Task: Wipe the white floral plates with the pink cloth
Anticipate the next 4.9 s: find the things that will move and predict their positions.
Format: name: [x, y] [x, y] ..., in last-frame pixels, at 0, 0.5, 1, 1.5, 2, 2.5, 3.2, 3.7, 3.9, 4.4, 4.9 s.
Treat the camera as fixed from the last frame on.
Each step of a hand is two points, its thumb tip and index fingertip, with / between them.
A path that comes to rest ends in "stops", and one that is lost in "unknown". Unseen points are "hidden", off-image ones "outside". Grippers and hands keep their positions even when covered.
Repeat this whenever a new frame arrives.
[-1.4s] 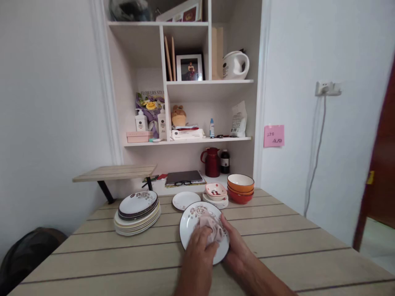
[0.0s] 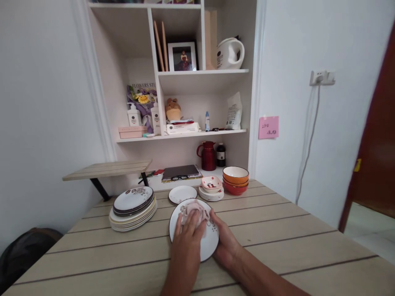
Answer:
white floral plate with dark rim: [194, 230] [200, 224] [194, 231] [196, 228] [202, 221] [191, 235] [195, 229] [197, 227] [200, 224] [195, 231] [194, 231]
pink cloth: [194, 214] [205, 221] [194, 217] [207, 223] [193, 219] [194, 219] [202, 222] [190, 217] [200, 224] [191, 218] [209, 230]
left hand: [195, 233]/[207, 223] [200, 241]/[211, 222] [191, 229]/[195, 213] [204, 236]/[211, 223] [191, 230]/[194, 225] [194, 228]/[197, 220] [196, 235]/[203, 221] [187, 228]/[189, 222] [198, 236]/[201, 234] [185, 228]/[191, 217] [204, 241]/[213, 227]
right hand: [209, 210]/[193, 214] [215, 206]/[200, 211] [208, 210]/[192, 212] [211, 207]/[195, 213] [217, 204]/[201, 207] [205, 212]/[190, 216] [211, 208]/[194, 213] [212, 207]/[196, 211] [214, 205]/[198, 211] [209, 208]/[193, 212] [210, 208]/[194, 216]

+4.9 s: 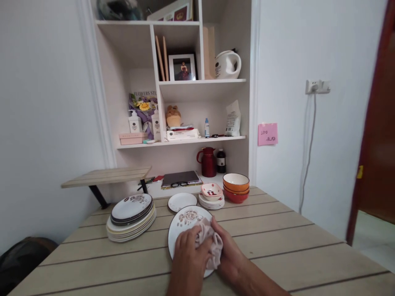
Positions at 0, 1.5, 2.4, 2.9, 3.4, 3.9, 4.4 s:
white floral plate with dark rim: [194, 242] [201, 231] [194, 245] [198, 237] [188, 254] [202, 230] [194, 240]
pink cloth: [209, 241] [205, 234] [202, 238] [190, 229] [192, 230] [201, 236] [189, 232]
left hand: [204, 253]/[213, 238] [206, 249]/[197, 222] [208, 252]/[216, 243] [190, 238]/[192, 224] [191, 242]/[203, 227] [200, 248]/[207, 233] [186, 241]/[194, 221]
right hand: [211, 217]/[193, 225] [217, 212]/[199, 217] [208, 219]/[191, 227] [212, 215]/[196, 219] [203, 224]/[186, 227] [218, 213]/[202, 216] [209, 219]/[194, 222]

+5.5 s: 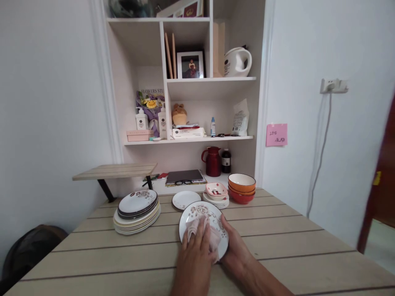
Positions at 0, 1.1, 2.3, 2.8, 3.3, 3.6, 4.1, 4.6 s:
white floral plate with dark rim: [204, 233] [199, 236] [206, 229] [208, 226] [206, 230] [195, 249] [201, 237] [194, 246]
pink cloth: [205, 232] [205, 231] [208, 246] [207, 241] [209, 240] [206, 234] [206, 235] [205, 237]
left hand: [208, 250]/[212, 225] [212, 253]/[215, 227] [190, 247]/[206, 227] [185, 240]/[194, 229] [210, 261]/[220, 250] [207, 254]/[217, 244] [204, 252]/[212, 239] [203, 254]/[208, 234]
right hand: [220, 214]/[201, 218] [217, 216]/[197, 221] [221, 211]/[204, 216] [224, 209]/[209, 210] [221, 211]/[202, 219] [209, 221]/[192, 230] [216, 215]/[197, 220] [210, 220]/[194, 226]

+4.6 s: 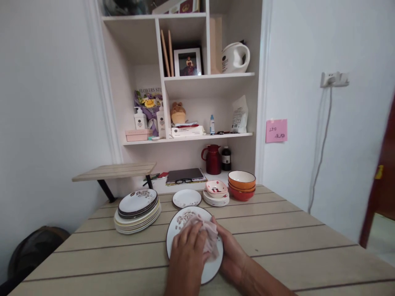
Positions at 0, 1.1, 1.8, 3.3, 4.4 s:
white floral plate with dark rim: [194, 244] [204, 232] [196, 240] [202, 230] [200, 235]
pink cloth: [205, 234] [200, 238] [195, 232] [197, 229] [211, 234]
left hand: [203, 252]/[208, 231] [194, 246]/[200, 238] [191, 242]/[196, 233] [194, 247]/[199, 234] [202, 256]/[215, 236]
right hand: [209, 218]/[194, 224] [219, 212]/[201, 216] [212, 216]/[195, 221] [219, 213]/[202, 215] [214, 217]/[199, 221]

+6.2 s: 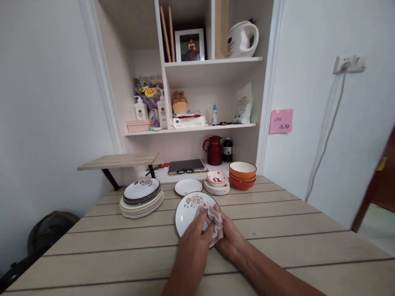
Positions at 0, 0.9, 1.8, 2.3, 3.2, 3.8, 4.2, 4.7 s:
white floral plate with dark rim: [197, 220] [190, 233] [191, 233] [197, 219] [194, 227] [197, 222] [200, 219] [195, 225]
pink cloth: [211, 222] [198, 222] [195, 209] [210, 224] [196, 210] [204, 216] [196, 216] [193, 209]
left hand: [203, 236]/[215, 221] [199, 226]/[203, 214] [198, 225]/[204, 213] [209, 238]/[216, 229] [192, 228]/[200, 213] [200, 236]/[210, 221] [193, 232]/[201, 218] [190, 226]/[197, 212]
right hand: [212, 205]/[202, 210] [205, 210]/[190, 215] [207, 208]/[190, 214] [215, 203]/[199, 211] [209, 206]/[193, 210] [211, 204]/[197, 210] [214, 201]/[198, 206] [209, 205]/[194, 209]

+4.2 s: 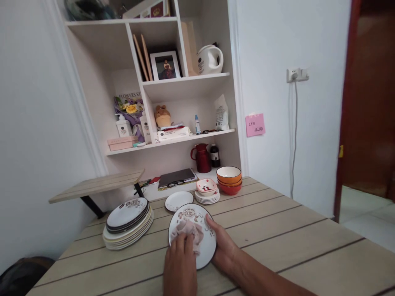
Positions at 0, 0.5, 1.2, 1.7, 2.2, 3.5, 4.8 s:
white floral plate with dark rim: [193, 237] [187, 246] [188, 243] [188, 241] [195, 231] [193, 235] [191, 238]
pink cloth: [188, 234] [185, 227] [187, 227] [195, 230] [196, 236] [190, 229] [203, 236]
left hand: [186, 254]/[193, 235] [182, 247]/[188, 229] [184, 247]/[190, 228] [195, 252]/[200, 232] [198, 254]/[201, 240] [188, 251]/[193, 231] [209, 263]/[210, 239]

